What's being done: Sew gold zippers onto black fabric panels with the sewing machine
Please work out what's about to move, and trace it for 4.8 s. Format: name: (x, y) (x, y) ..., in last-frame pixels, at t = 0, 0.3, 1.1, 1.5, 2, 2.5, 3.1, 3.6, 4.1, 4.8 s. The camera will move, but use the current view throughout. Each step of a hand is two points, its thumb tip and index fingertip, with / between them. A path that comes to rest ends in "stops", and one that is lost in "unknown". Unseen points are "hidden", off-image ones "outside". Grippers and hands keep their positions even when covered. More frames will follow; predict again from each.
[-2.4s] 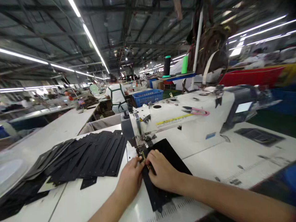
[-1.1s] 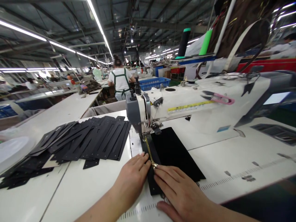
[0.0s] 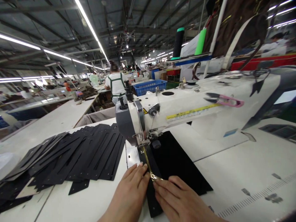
black fabric panel with gold zipper and trim: (168, 166) (166, 157) (155, 153) (154, 159) (156, 160) (166, 148) (165, 141) (166, 140) stops
left hand: (146, 181)/(151, 174) (143, 173)/(149, 168) (139, 168)/(146, 158) (140, 168)/(148, 159) (143, 168)/(149, 161) (144, 173)/(151, 171) (143, 158)/(147, 159) stops
right hand: (161, 197)/(153, 197) (158, 181)/(149, 182) (150, 156)/(152, 153) (149, 148)/(153, 150) (150, 146)/(154, 148) (155, 170)/(150, 161) (150, 156)/(145, 152) (150, 155)/(147, 155) (150, 153)/(147, 155) (150, 153)/(147, 148)

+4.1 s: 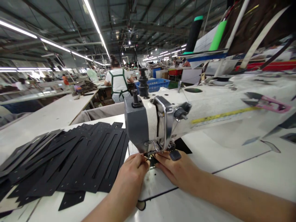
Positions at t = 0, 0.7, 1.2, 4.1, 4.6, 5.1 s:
black fabric panel with gold zipper and trim: (178, 146) (178, 144) (176, 187) (193, 186) (194, 188) (207, 187)
left hand: (148, 167)/(152, 168) (148, 167)/(153, 167) (148, 173)/(154, 169) (149, 175)/(155, 172) (149, 176)/(156, 171) outside/(198, 189)
right hand: (159, 161)/(155, 163) (159, 160)/(155, 155) outside/(176, 208) unknown

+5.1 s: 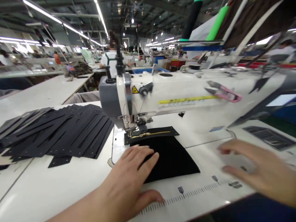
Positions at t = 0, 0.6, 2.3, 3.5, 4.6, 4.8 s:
black fabric panel with gold zipper and trim: (164, 154) (160, 148) (159, 153) (153, 159) (149, 158) (150, 158)
left hand: (157, 183)/(158, 156) (145, 142)/(148, 143) (133, 155)/(135, 151) (127, 142)/(130, 142) (126, 140)/(128, 142) (124, 140)/(128, 141)
right hand: (209, 171)/(207, 156) (151, 163)/(146, 178) (160, 123)/(162, 126) (139, 139)/(132, 139) (138, 139)/(134, 142) (137, 138)/(134, 135)

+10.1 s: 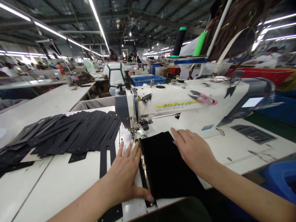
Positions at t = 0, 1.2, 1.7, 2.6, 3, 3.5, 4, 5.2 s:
black fabric panel with gold zipper: (166, 168) (160, 166) (159, 164) (161, 151) (162, 151) (158, 159) (156, 157) (154, 149)
black slotted trim strip: (108, 170) (118, 177) (140, 170) (140, 154) (140, 154) (140, 163) (139, 162) (139, 155)
left hand: (155, 203)/(143, 148) (110, 201)/(118, 183) (124, 161)/(135, 153) unknown
right hand: (175, 142)/(168, 131) (146, 159)/(137, 146) (146, 162)/(135, 147) (144, 159)/(137, 144) (144, 158)/(139, 142) (146, 160)/(135, 145) (147, 158)/(134, 144) (146, 151)/(135, 138)

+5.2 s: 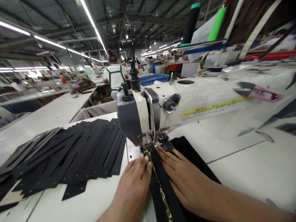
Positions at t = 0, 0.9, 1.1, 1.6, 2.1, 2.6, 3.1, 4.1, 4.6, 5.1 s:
black fabric panel with gold zipper: (180, 176) (182, 176) (187, 184) (191, 185) (183, 169) (179, 158) (174, 150) (179, 151) (178, 154) (174, 147)
black slotted trim strip: (160, 187) (161, 190) (160, 195) (163, 193) (159, 177) (155, 164) (150, 157) (156, 161) (153, 161) (151, 156)
left hand: (149, 174)/(154, 165) (144, 168)/(153, 162) (141, 175)/(152, 167) (149, 186)/(156, 181) (146, 175)/(153, 170) (145, 166)/(151, 159) (138, 179)/(150, 159) (149, 179)/(156, 165) (152, 191)/(161, 182) (149, 171)/(155, 167)
right hand: (168, 178)/(149, 158) (176, 195)/(157, 177) outside outside (179, 217)/(166, 216) (168, 189)/(157, 187) (158, 170)/(156, 165) (156, 143)/(156, 147) (171, 188)/(155, 179) (162, 169)/(150, 167)

